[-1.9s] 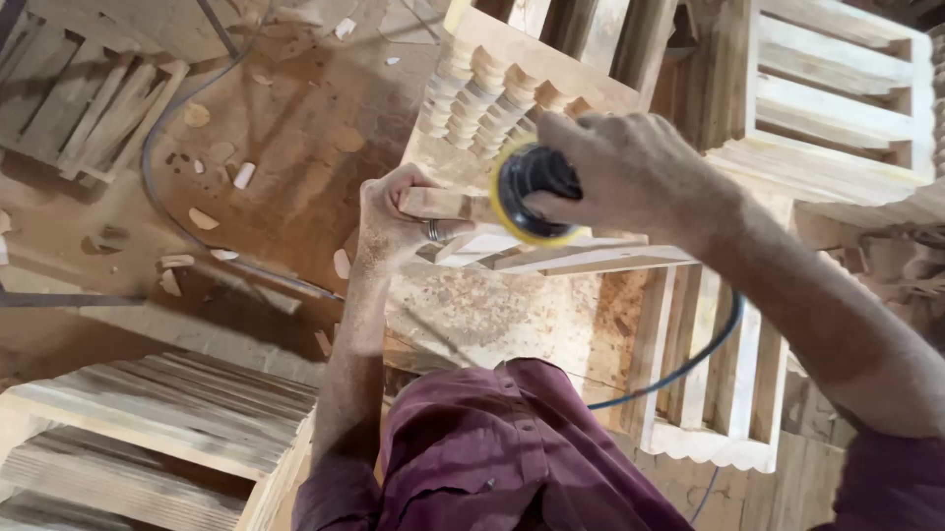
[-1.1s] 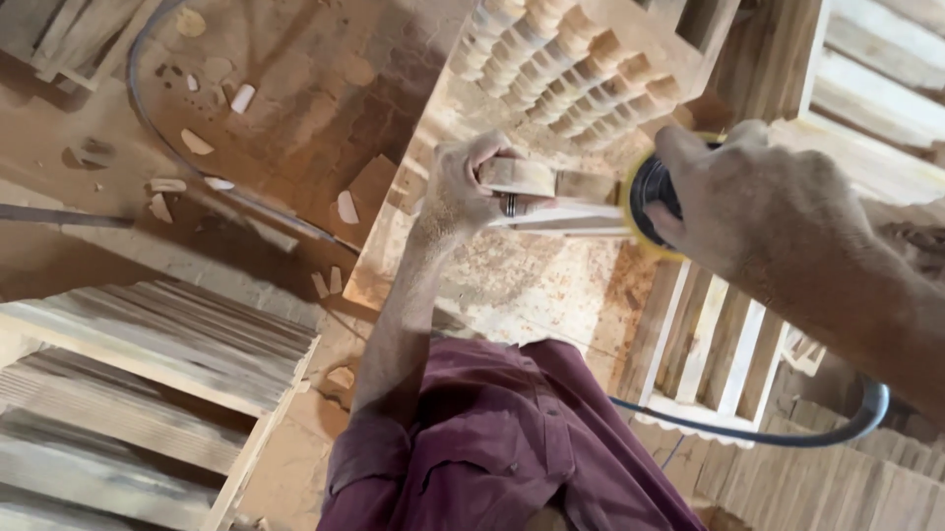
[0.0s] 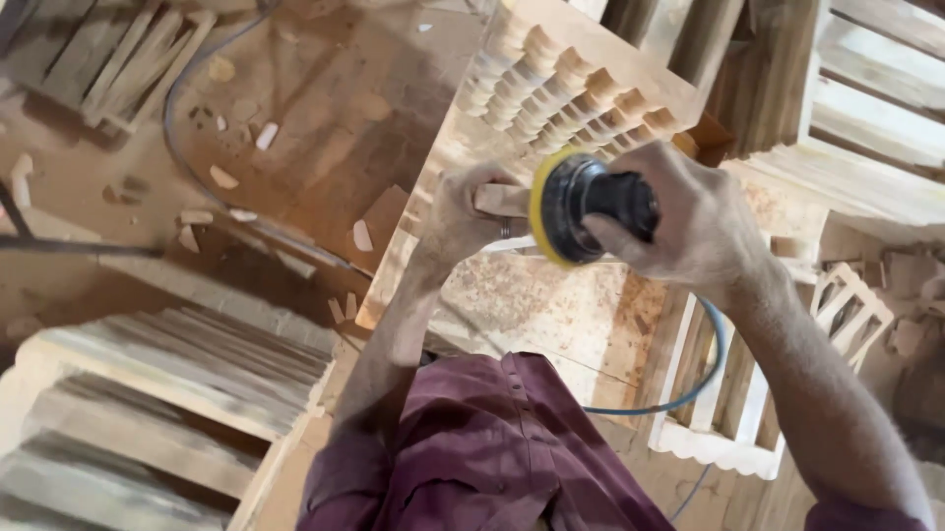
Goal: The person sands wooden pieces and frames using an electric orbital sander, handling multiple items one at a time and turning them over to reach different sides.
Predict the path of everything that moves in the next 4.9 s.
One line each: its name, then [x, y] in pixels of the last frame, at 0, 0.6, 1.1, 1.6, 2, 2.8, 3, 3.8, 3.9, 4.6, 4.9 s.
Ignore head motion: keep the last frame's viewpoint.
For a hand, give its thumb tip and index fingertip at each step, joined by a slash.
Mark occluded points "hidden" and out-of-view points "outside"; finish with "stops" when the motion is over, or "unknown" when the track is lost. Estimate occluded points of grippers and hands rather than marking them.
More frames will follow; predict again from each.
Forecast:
black and yellow orbital sander: [588, 205] [538, 184] [621, 190] [582, 202] [581, 192] [493, 188] [498, 187] [439, 191] [436, 182] [640, 156] [840, 170]
slatted wooden frame with scalloped edge: [520, 221] [581, 243] [548, 213] [518, 213] [515, 198] [745, 221] [746, 222] hidden hidden [550, 190] [620, 193]
left hand: [533, 223]/[519, 193] [534, 220]/[518, 168] [511, 213]/[493, 182] [522, 217]/[507, 189] [524, 212]/[508, 184] [504, 220]/[499, 171] [507, 217]/[498, 172] [517, 215]/[501, 179] [514, 215]/[498, 181] [522, 208]/[507, 179] [497, 205]/[499, 178]
right hand: [594, 211]/[617, 160] [539, 200]/[555, 135] [617, 203]/[637, 133] [583, 233]/[601, 159] [580, 226]/[595, 156] [490, 217]/[506, 142] [489, 204]/[505, 132] [421, 195]/[409, 123] [421, 183]/[410, 113] [622, 154]/[651, 103] [837, 180]/[926, 140]

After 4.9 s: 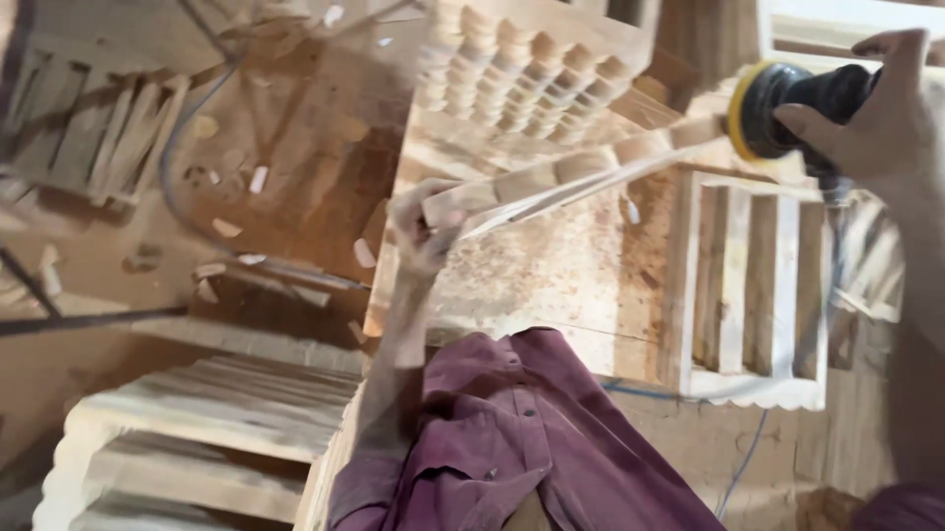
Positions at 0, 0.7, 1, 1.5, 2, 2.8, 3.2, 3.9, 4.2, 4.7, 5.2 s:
black and yellow orbital sander: [797, 112] [435, 215] [666, 105] [600, 256] [588, 257] stops
slatted wooden frame with scalloped edge: [576, 180] [732, 155] [707, 149] [763, 128] [870, 163] outside hidden outside outside outside outside
left hand: [462, 215]/[463, 188] [403, 197]/[433, 178] [405, 211]/[436, 196] [426, 229]/[448, 206] [406, 266]/[424, 224] [507, 160]/[493, 24] [425, 142]/[428, 129] [402, 118]/[385, 102] outside outside [400, 105]/[399, 107]
right hand: [791, 123]/[867, 68] [459, 253]/[459, 229] [690, 106]/[764, 58] [608, 248]/[637, 229] [680, 145]/[662, 132] outside [770, 243]/[769, 212] [615, 173]/[633, 157] [612, 39]/[638, 26] [603, 18]/[620, 10] [618, 62]/[621, 47]

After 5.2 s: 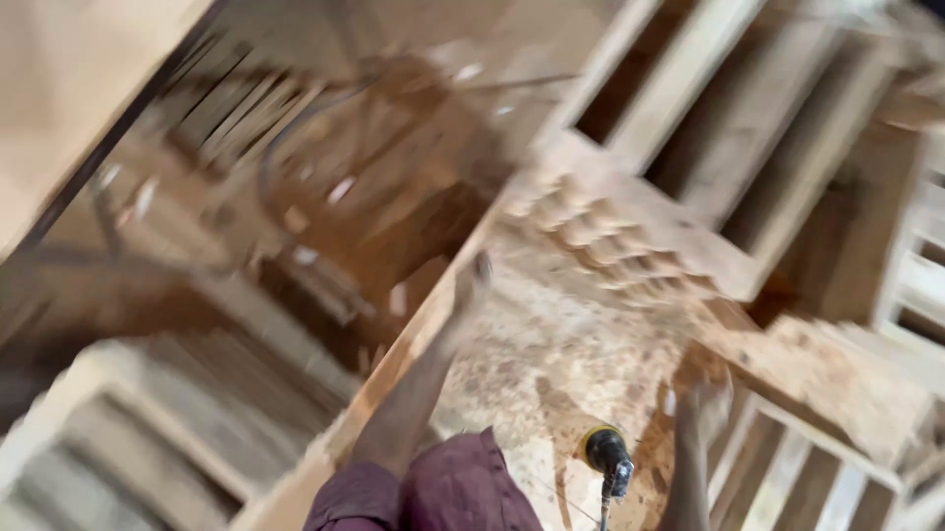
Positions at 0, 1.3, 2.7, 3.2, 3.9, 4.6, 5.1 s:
black and yellow orbital sander: [605, 453] [605, 453] [605, 453] [605, 453] outside outside outside
slatted wooden frame with scalloped edge: [797, 479] [797, 479] [641, 510] [655, 489] [685, 483] [567, 439] [588, 456]
left hand: [488, 256]/[488, 255] [340, 478]/[342, 473] outside/[618, 496] [593, 501]/[611, 474] [592, 518]/[594, 467] [473, 499]/[478, 494] [507, 519]/[504, 491]
right hand: [703, 361]/[714, 350] [652, 441]/[661, 426] outside outside outside outside outside

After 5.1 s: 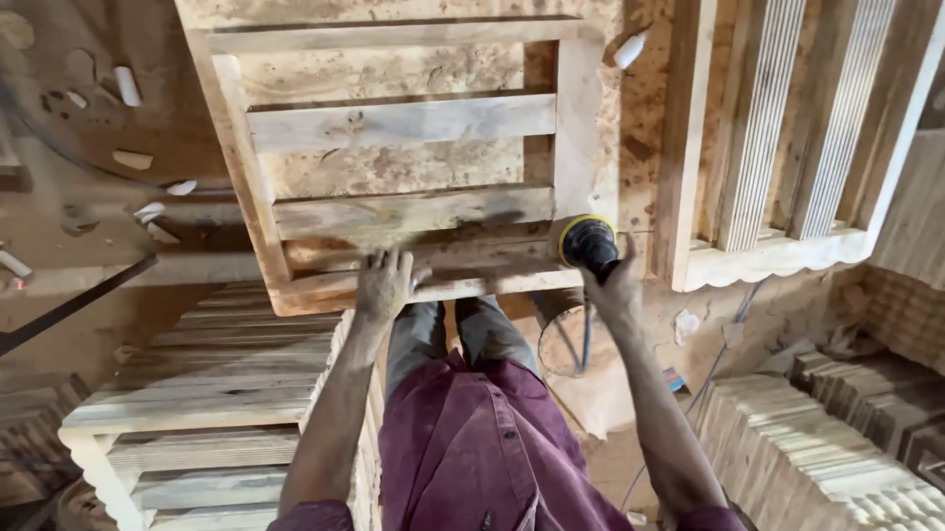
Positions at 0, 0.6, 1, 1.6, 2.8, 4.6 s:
black and yellow orbital sander: [589, 246] [592, 209] [596, 182] [605, 176] [594, 186] [598, 236]
slatted wooden frame with scalloped edge: [413, 162] [417, 155] [423, 155] [422, 153] [419, 145] [467, 116]
left hand: [427, 271]/[403, 258] [429, 156]/[389, 118] [428, 148]/[391, 114] [430, 142]/[392, 106] [425, 139]/[387, 104] unknown
right hand: [587, 268]/[634, 234] [582, 208]/[590, 206] [587, 181]/[595, 183] [597, 176]/[607, 178] [584, 183]/[598, 181] [599, 232]/[615, 226]

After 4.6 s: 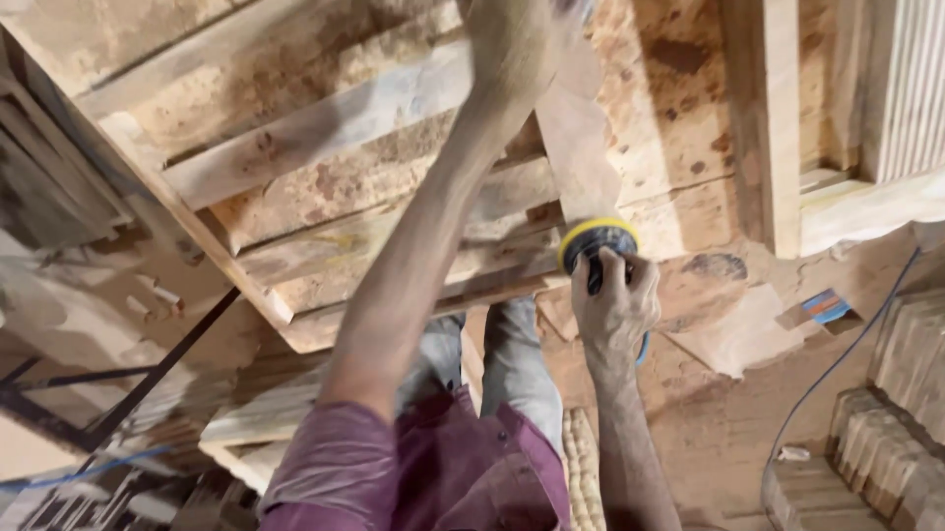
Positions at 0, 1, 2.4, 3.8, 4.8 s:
black and yellow orbital sander: [598, 249] [617, 219] [601, 176] [606, 112] [564, 212]
slatted wooden frame with scalloped edge: [362, 162] [362, 162] [376, 155] [366, 149] [326, 159]
small white glue bottle: hidden [546, 175] [495, 184] [453, 194] hidden
right hand: [585, 257]/[602, 250] [596, 229]/[626, 216] [593, 178]/[606, 179] [607, 111]/[623, 111] [562, 217]/[576, 210]

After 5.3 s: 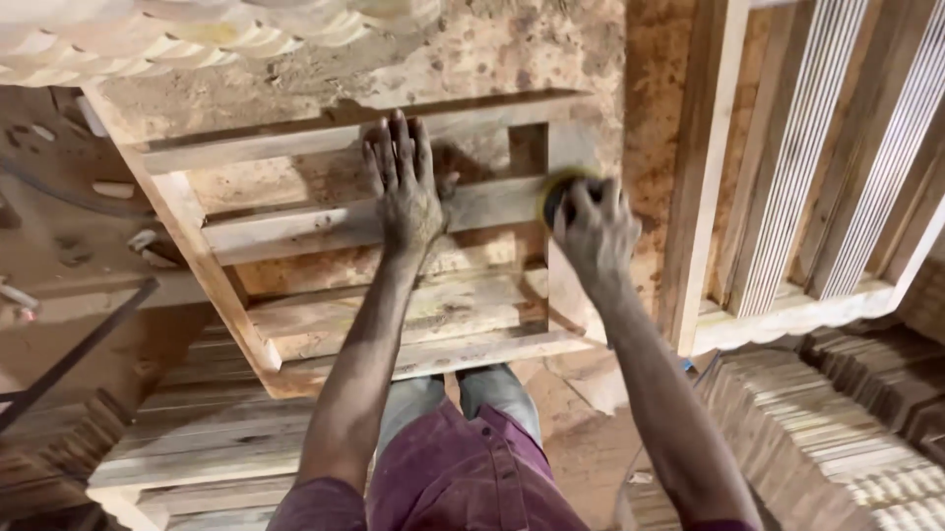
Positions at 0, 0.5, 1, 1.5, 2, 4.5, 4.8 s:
black and yellow orbital sander: [573, 201] [565, 77] [596, 106] [574, 102] [563, 122] [596, 308] [636, 136]
slatted wooden frame with scalloped edge: [384, 251] [375, 259] [378, 265] [376, 261] [380, 258] hidden [434, 244]
left hand: [458, 168]/[415, 120] [455, 171]/[415, 128] [452, 167]/[415, 123] [447, 160]/[414, 121] [443, 153]/[407, 115] unknown
right hand: [566, 207]/[577, 192] [569, 64]/[581, 55] [596, 100]/[609, 91] [576, 90]/[583, 77] [569, 113]/[576, 91] [589, 305]/[597, 300] [661, 116]/[667, 106]

